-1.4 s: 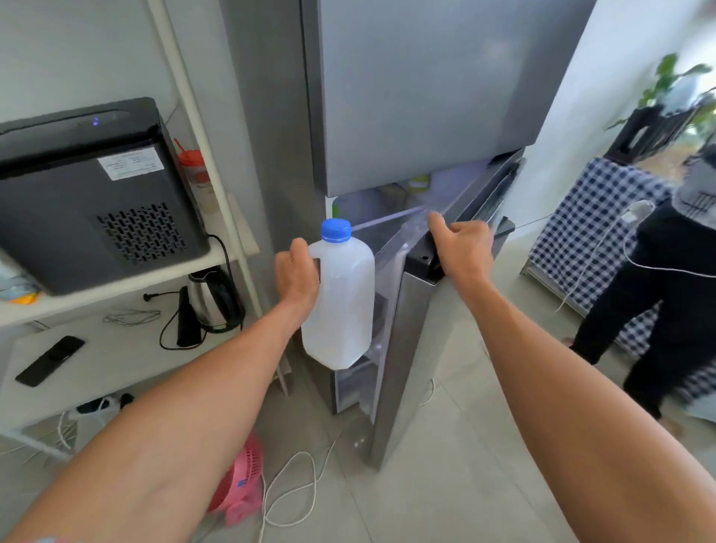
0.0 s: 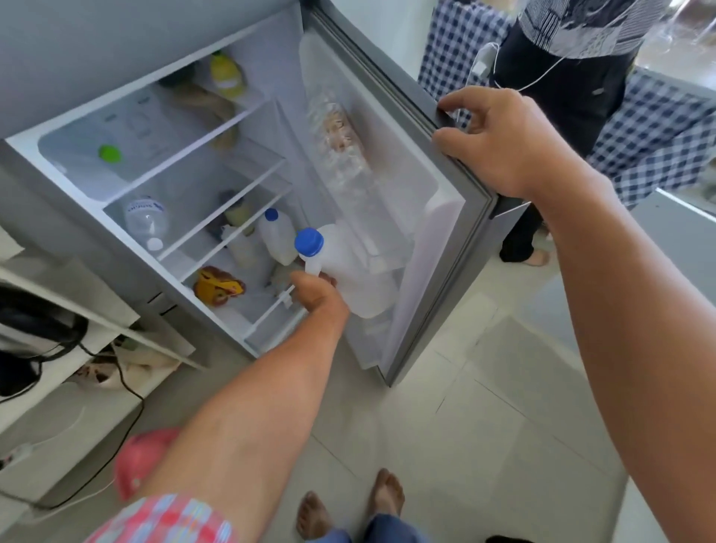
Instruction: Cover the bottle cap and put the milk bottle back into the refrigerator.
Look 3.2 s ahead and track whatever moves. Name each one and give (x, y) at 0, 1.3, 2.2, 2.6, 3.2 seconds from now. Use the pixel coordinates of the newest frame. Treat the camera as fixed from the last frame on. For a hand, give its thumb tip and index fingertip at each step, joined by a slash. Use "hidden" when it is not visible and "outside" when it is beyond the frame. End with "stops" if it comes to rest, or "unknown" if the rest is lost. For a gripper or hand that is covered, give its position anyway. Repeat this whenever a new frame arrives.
white plastic milk bottle with blue cap: (348, 274) (348, 290) hidden hidden hidden
gray lower refrigerator door: (401, 218) (377, 248) (243, 260) (261, 229) (259, 207)
left hand: (302, 272)/(316, 274) (296, 232)/(311, 221) (72, 219)/(109, 235) (69, 206)/(89, 242) (36, 185)/(55, 197)
right hand: (442, 127)/(440, 102) (391, 139)/(401, 125) (168, 174)/(167, 179) (207, 170)/(183, 114) (209, 171)/(160, 104)

